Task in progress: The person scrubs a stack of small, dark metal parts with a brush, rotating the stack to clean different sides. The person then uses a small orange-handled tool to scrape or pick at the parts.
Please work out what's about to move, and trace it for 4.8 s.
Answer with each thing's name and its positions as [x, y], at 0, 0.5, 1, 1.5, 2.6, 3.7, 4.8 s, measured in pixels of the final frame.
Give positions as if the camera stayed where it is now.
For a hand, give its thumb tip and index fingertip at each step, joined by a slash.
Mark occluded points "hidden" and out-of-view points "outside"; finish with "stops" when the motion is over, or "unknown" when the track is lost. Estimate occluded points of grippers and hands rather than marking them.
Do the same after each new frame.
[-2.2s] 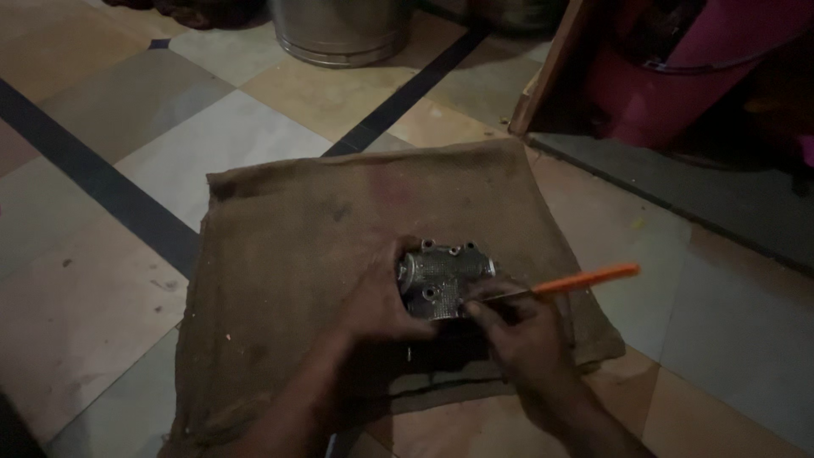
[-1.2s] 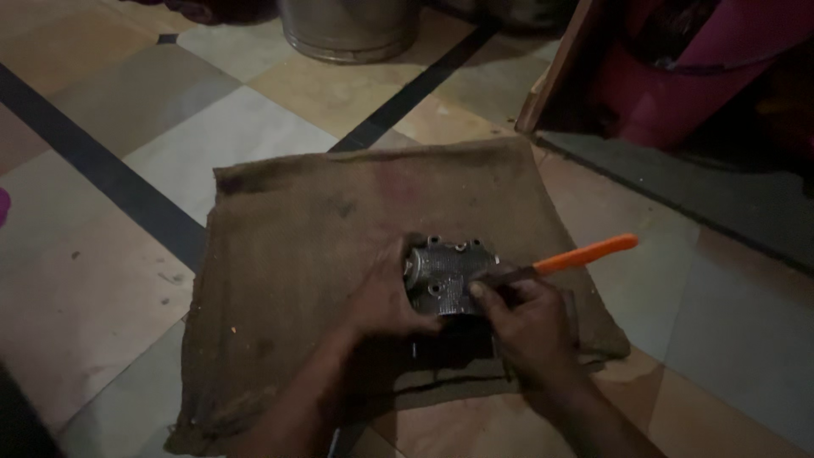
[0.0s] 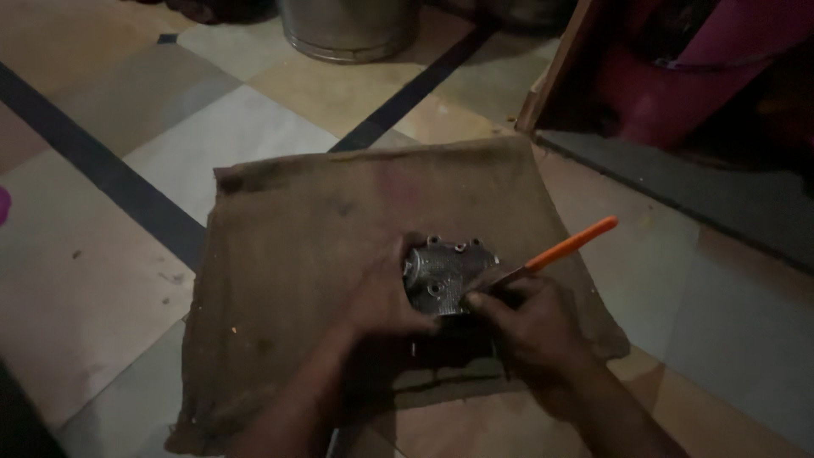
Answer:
orange-handled scraping tool: [547, 257] [541, 254] [537, 255] [596, 318] [609, 327] hidden [664, 346]
left hand: [436, 323]/[425, 242] [440, 326]/[425, 242] [439, 324]/[427, 242] [405, 253]/[413, 247] [413, 225]/[402, 227] [428, 212]/[399, 236] [436, 223]/[409, 237]
right hand: [480, 301]/[479, 302] [474, 298]/[471, 297] [465, 300]/[466, 298] [512, 299]/[534, 287] [548, 287]/[529, 263] [544, 305]/[524, 272] [524, 294]/[535, 289]

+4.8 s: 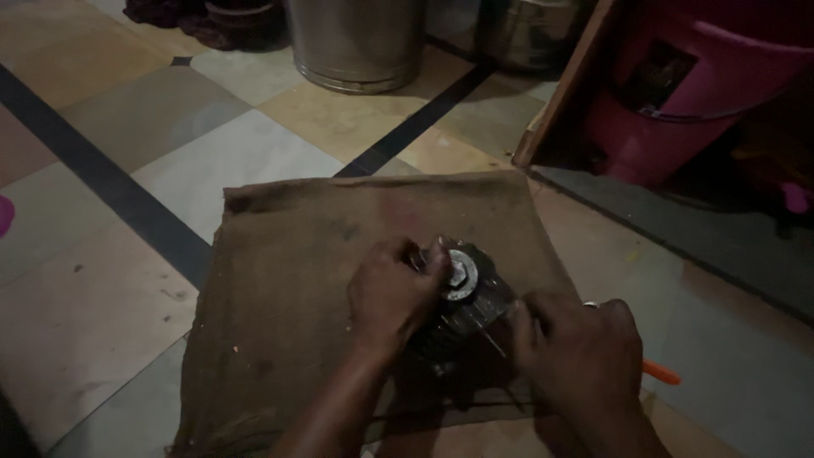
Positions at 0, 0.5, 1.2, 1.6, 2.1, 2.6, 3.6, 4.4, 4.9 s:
dark finned metal engine part: [463, 305] [468, 305] [477, 303] [474, 309] [480, 309] stops
orange-handled scraping tool: [654, 370] [637, 383] [642, 319] [656, 313] [656, 313] [652, 327] [645, 336] stops
left hand: [441, 246]/[414, 258] [447, 246]/[411, 260] [469, 261]/[442, 245] [459, 261]/[442, 248] [463, 260]/[448, 247] stops
right hand: [523, 317]/[533, 312] [524, 311]/[531, 305] [519, 289]/[519, 282] [525, 293]/[532, 288] [528, 289]/[531, 290] [523, 295]/[529, 288] [522, 302]/[530, 298] [522, 308]/[526, 299] [526, 308]/[533, 301]

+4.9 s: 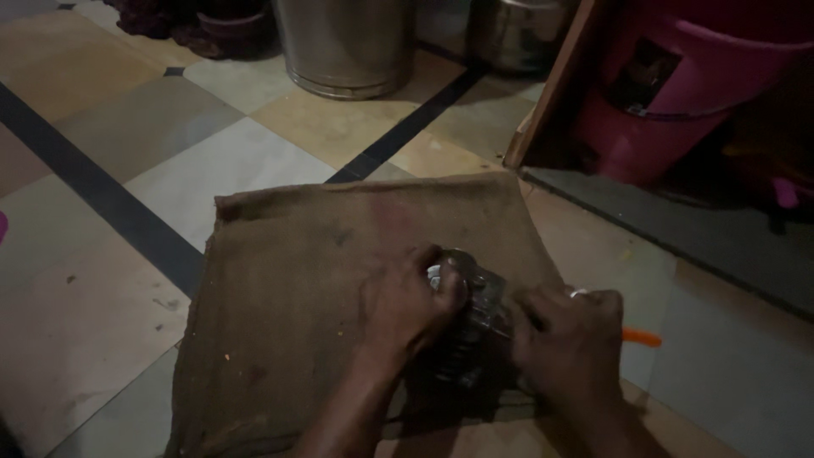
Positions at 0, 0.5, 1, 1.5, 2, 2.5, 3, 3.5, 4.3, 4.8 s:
dark finned metal engine part: [473, 314] [473, 312] [473, 316] [475, 312] [476, 314] [475, 314] [467, 312] [460, 315] [457, 314] [451, 318]
orange-handled scraping tool: [633, 336] [630, 332] [632, 347] [635, 343] [637, 348] [634, 329] [629, 349] [594, 369] [606, 330] [604, 325]
right hand: [514, 309]/[522, 302] [517, 297]/[524, 293] [512, 305]/[516, 299] [512, 297]/[523, 299] [519, 303]/[524, 293] [507, 302]/[513, 293] [499, 300]/[508, 293] [488, 294]/[493, 287] [496, 310]/[491, 297] [488, 327]/[487, 302]

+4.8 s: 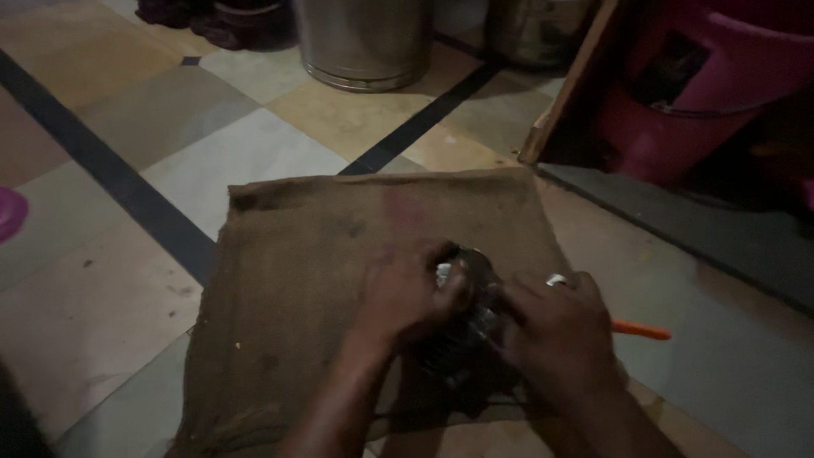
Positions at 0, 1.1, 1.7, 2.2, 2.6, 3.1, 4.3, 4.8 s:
orange-handled scraping tool: [627, 328] [617, 315] [626, 310] [599, 271] [596, 272] [624, 289] [612, 277] [592, 276]
right hand: [505, 325]/[504, 299] [502, 321]/[486, 304] [503, 337]/[491, 320] [498, 324]/[487, 304] [495, 328]/[485, 305] [498, 331]/[478, 305] [502, 334]/[491, 318] [487, 334]/[471, 303]

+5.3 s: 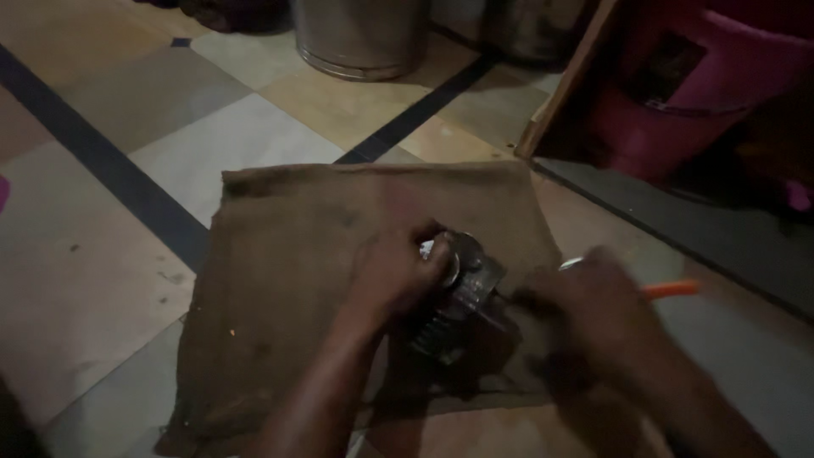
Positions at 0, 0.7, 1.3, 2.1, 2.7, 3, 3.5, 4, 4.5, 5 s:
orange-handled scraping tool: [656, 291] [634, 288] [612, 266] [610, 272] [598, 266] [598, 259] [613, 264] [612, 263] [616, 282] [619, 289]
left hand: [442, 240]/[437, 232] [458, 249]/[448, 238] [458, 251]/[449, 237] [458, 251]/[452, 237] [459, 247]/[451, 234] [459, 245]/[451, 234] [457, 249]/[448, 232] [462, 247]/[452, 238] stops
right hand: [533, 318]/[519, 299] [527, 287]/[512, 271] [528, 310]/[502, 285] [521, 305]/[503, 282] [510, 307]/[490, 284] [511, 315]/[495, 287] [530, 298]/[502, 284] [519, 305]/[502, 283] [511, 310]/[500, 283] [520, 310]/[501, 289]

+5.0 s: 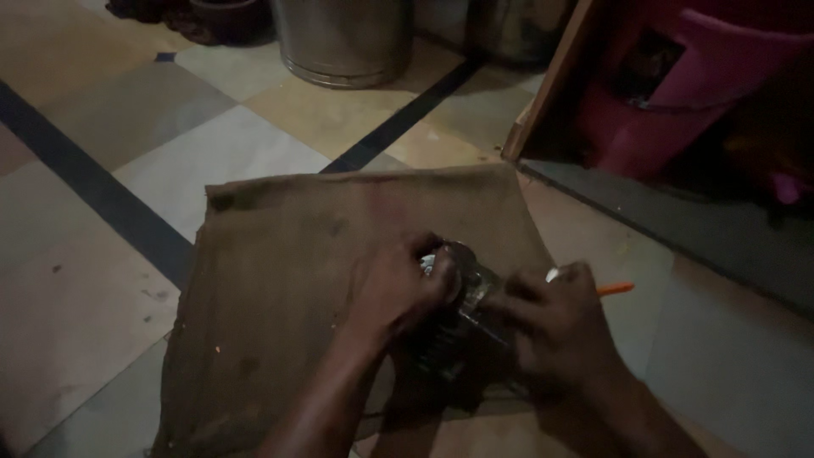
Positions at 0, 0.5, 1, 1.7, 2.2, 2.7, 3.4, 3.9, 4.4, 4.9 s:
orange-handled scraping tool: [608, 290] [625, 289] [631, 302] [632, 316] [624, 317] [611, 346] [610, 363] [622, 375] [609, 336] [543, 341]
left hand: [446, 255]/[442, 243] [452, 257]/[443, 242] [453, 254]/[441, 239] [454, 254]/[443, 241] [452, 252]/[440, 241] [447, 245]/[430, 237] [443, 244]/[428, 238] [440, 241]/[434, 238] [429, 247]/[420, 244] [410, 267]/[387, 263]
right hand: [512, 314]/[491, 294] [523, 298]/[503, 276] [518, 299]/[502, 279] [520, 301]/[498, 278] [521, 327]/[497, 290] [502, 314]/[487, 287] [499, 321]/[480, 286] [489, 323]/[478, 287] [593, 274]/[593, 251] [540, 326]/[516, 320]

